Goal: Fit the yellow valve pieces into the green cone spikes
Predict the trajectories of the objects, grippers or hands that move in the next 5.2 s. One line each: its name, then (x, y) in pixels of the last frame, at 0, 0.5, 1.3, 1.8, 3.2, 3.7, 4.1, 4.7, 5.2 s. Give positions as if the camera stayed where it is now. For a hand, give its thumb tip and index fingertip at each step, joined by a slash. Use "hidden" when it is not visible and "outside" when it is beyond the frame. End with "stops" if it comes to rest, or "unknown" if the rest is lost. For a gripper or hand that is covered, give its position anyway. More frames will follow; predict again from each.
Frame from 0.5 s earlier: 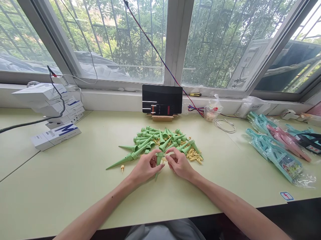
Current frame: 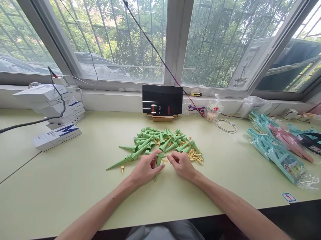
green cone spike: (159, 163) (156, 163) (123, 139) (124, 141) hidden hidden (124, 146) stops
green cone spike: (128, 149) (128, 149) (128, 149) (128, 149) (130, 149) (130, 149) (128, 145) (125, 140) (120, 147)
yellow valve piece: (165, 160) (164, 159) (132, 137) (128, 143) hidden hidden hidden (131, 147) (131, 147)
left hand: (163, 165)/(164, 155) (162, 161)/(163, 155) (131, 138)/(130, 131) (126, 141)/(126, 134) (136, 147)/(134, 148) (136, 149)/(133, 151) (134, 150)/(132, 152) (129, 142)/(126, 142) (132, 146)/(125, 150)
right hand: (168, 156)/(175, 164) (168, 156)/(171, 160) (166, 157)/(177, 165) (167, 158)/(176, 165) (166, 158)/(169, 163) stops

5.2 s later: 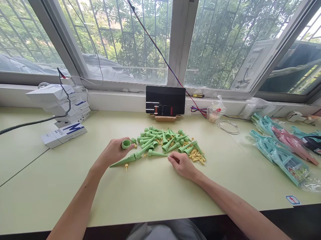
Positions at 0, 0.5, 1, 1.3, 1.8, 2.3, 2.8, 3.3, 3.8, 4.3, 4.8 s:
green cone spike: (125, 145) (127, 153) (127, 155) (124, 156) (125, 156) (132, 160) (151, 163) (160, 164) (159, 162) (159, 158) (155, 159)
left hand: (135, 145)/(129, 149) (136, 158)/(121, 156) (133, 161)/(119, 160) (131, 164)/(117, 163) (130, 165)/(116, 166) (134, 169)/(125, 165) (156, 169)/(145, 167) (166, 171)/(158, 174) (165, 167)/(155, 169) (164, 161)/(153, 163) (161, 153)/(156, 160)
right hand: (169, 158)/(171, 164) (169, 158)/(172, 164) (169, 158)/(172, 164) (169, 158)/(172, 164) (169, 159)/(173, 165) (169, 158)/(173, 165) (168, 160)/(170, 165) (165, 167)/(163, 164) (166, 164)/(163, 161) (168, 160)/(166, 158) (169, 159)/(167, 157)

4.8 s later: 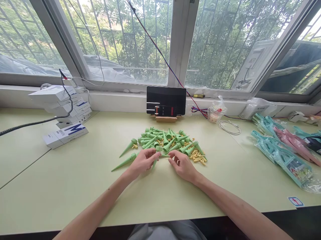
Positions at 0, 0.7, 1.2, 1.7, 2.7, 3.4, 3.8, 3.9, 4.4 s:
green cone spike: (156, 159) (153, 154) (154, 157) (161, 170) (160, 168) (160, 169) (160, 169) (160, 169) (159, 166)
left hand: (161, 153)/(157, 161) (156, 147)/(153, 151) (159, 150)/(158, 145) (167, 162)/(167, 158) (166, 160)/(166, 156) (166, 162)/(166, 156) (166, 162)/(166, 157) (166, 162)/(165, 156) (165, 159)/(165, 154)
right hand: (170, 159)/(168, 157) (172, 161)/(169, 157) (171, 160)/(169, 158) (183, 146)/(182, 145) (189, 143)/(186, 140) (188, 142)/(186, 141) (190, 139)/(189, 140) (190, 138)/(189, 139) (176, 153)/(172, 152)

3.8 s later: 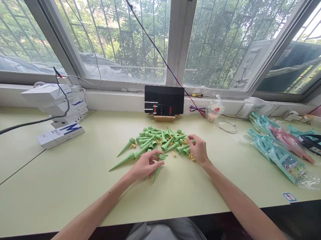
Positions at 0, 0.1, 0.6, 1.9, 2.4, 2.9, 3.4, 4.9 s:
left hand: (164, 161)/(164, 156) (164, 161)/(164, 156) (163, 159)/(163, 154) (165, 162)/(166, 154) (165, 164)/(167, 155) (166, 165)/(168, 156) (166, 166)/(168, 157) (169, 167)/(170, 158)
right hand: (188, 138)/(187, 139) (188, 137)/(187, 138) (174, 152)/(170, 152) (170, 157)/(167, 159) stops

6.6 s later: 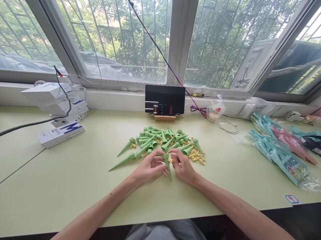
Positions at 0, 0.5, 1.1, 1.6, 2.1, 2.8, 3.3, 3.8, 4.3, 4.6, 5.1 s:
green cone spike: (168, 165) (169, 162) (167, 157) (167, 159) (164, 165) (164, 166) (167, 165) (168, 163) (167, 160) stops
yellow valve piece: (171, 160) (172, 158) (172, 160) (172, 163) (170, 167) (171, 168) (171, 167) (171, 165) stops
left hand: (168, 165)/(166, 157) (167, 163)/(165, 158) (165, 161)/(165, 163) (164, 156)/(161, 163) (167, 160)/(165, 162) (167, 158)/(165, 163) (168, 161)/(167, 162) (168, 162)/(166, 160) (169, 163)/(168, 157) (169, 163)/(168, 157) (167, 159)/(168, 159)
right hand: (172, 156)/(168, 155) (174, 155)/(170, 153) (173, 155)/(170, 154) (173, 155)/(171, 155) (171, 159)/(168, 158) (172, 161)/(165, 160) (172, 160)/(166, 161) (172, 158)/(167, 160) (172, 157)/(168, 158) (172, 157)/(168, 159) (173, 158)/(168, 161)

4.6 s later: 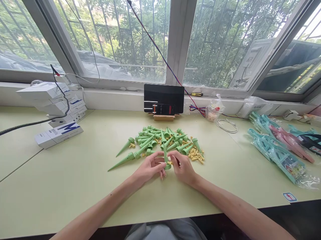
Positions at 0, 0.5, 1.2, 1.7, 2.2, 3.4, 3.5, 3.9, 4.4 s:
green cone spike: (166, 159) (165, 158) (165, 158) (162, 161) (162, 162) (162, 167) (162, 166) (161, 163) (164, 165)
left hand: (169, 163)/(167, 157) (166, 158)/(167, 159) (151, 146)/(166, 158) (157, 149)/(162, 159) (162, 154)/(164, 158) (165, 161)/(164, 158) (165, 159)/(162, 156) (164, 157)/(160, 151) (167, 162)/(165, 153)
right hand: (171, 156)/(167, 158) (172, 157)/(167, 160) (173, 157)/(168, 159) (172, 158)/(167, 161) (174, 156)/(169, 159) (174, 159)/(165, 159) (174, 158)/(164, 156) (171, 158)/(169, 151) (170, 158)/(173, 165)

